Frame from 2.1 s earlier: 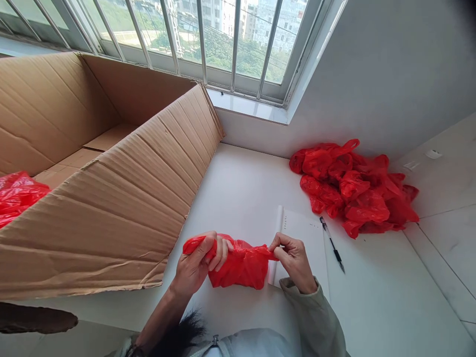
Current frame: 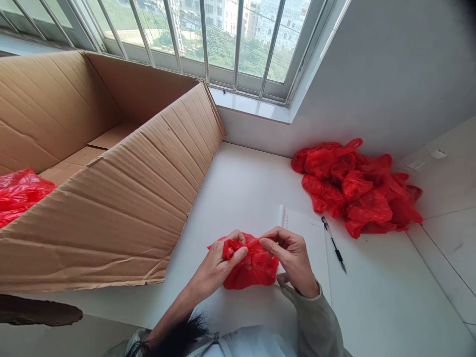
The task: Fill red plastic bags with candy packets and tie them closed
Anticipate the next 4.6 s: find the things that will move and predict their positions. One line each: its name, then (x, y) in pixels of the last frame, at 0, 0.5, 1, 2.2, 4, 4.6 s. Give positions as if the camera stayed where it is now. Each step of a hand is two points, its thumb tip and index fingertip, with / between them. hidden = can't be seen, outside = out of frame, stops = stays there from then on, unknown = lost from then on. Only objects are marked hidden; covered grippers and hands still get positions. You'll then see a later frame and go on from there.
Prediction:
red plastic bag of candy: (249, 264) (248, 258) (247, 258) (242, 273) hidden (135, 194)
left hand: (250, 245)/(245, 256) (247, 268)/(239, 261) (242, 267)/(225, 262) (238, 251)/(245, 252) unknown
right hand: (261, 242)/(261, 248) (250, 287)/(256, 292) (256, 290)/(259, 296) (249, 250)/(244, 252) unknown

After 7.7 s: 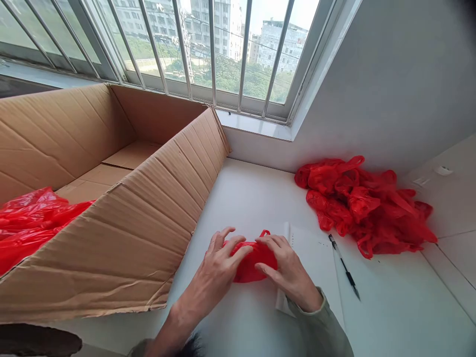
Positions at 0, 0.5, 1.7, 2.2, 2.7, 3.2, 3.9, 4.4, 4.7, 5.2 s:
red plastic bag with loop handles: (253, 261) (259, 256) (240, 256) (253, 271) (255, 264) (254, 279) (251, 276) (252, 279) (252, 280) (249, 276)
left hand: (235, 257)/(251, 251) (214, 242)/(210, 233) (225, 298)/(215, 296) (194, 272)/(211, 256) (217, 277)/(224, 261) (218, 284)/(226, 256) (214, 284)/(223, 260) (219, 285)/(224, 256) (218, 286)/(223, 259) (218, 281)/(222, 254)
right hand: (262, 262)/(254, 246) (298, 252)/(299, 250) (249, 297)/(245, 265) (274, 299)/(283, 273) (253, 264)/(244, 251) (273, 253)/(272, 249) (257, 273)/(253, 273) (254, 276)/(251, 254) (262, 273)/(256, 273) (241, 280)/(228, 269)

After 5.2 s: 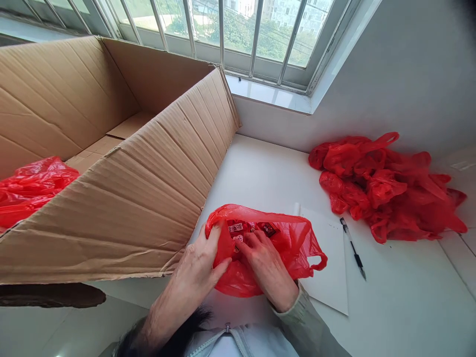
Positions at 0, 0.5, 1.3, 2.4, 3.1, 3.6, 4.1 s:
red patterned candy packets: (245, 233) (256, 243) (254, 240) (240, 241) (242, 241) (251, 243) (250, 245)
left hand: (225, 253)/(229, 228) (227, 254)/(233, 229) (229, 250)/(231, 230) (229, 248)/(229, 236) (234, 249)/(232, 239) (235, 250)/(234, 242) (230, 249)/(232, 237)
right hand: (247, 253)/(234, 243) (288, 247)/(272, 235) (274, 243)/(267, 234) (244, 238)/(232, 231) (249, 229)/(241, 230) (269, 234)/(264, 231) (263, 235)/(258, 229)

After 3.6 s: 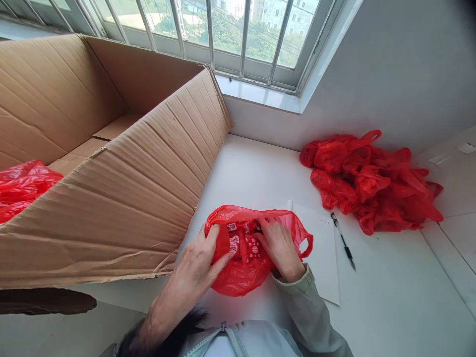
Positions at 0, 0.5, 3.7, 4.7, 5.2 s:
red plastic bag with loop handles: (250, 251) (248, 251) (251, 242) (258, 253) (270, 245)
left hand: (228, 248)/(227, 240) (224, 248)/(225, 236) (229, 272)/(247, 205) (254, 202)/(243, 225) (278, 276)/(275, 233)
right hand: (263, 231)/(257, 229) (257, 233)/(251, 227) (288, 206)/(285, 203) (284, 230)/(278, 225) (275, 239)/(256, 235)

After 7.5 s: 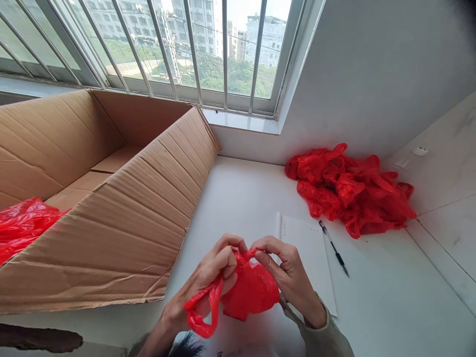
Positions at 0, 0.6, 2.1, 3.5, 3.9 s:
red plastic bag with loop handles: (247, 286) (239, 263) (239, 266) (227, 257) (238, 271)
left hand: (236, 264)/(227, 277) (192, 267)/(185, 287) (206, 251)/(214, 288) unknown
right hand: (256, 251)/(251, 261) (285, 245)/(285, 258) (257, 227)/(265, 244) (219, 285)/(212, 274) (243, 255)/(246, 260)

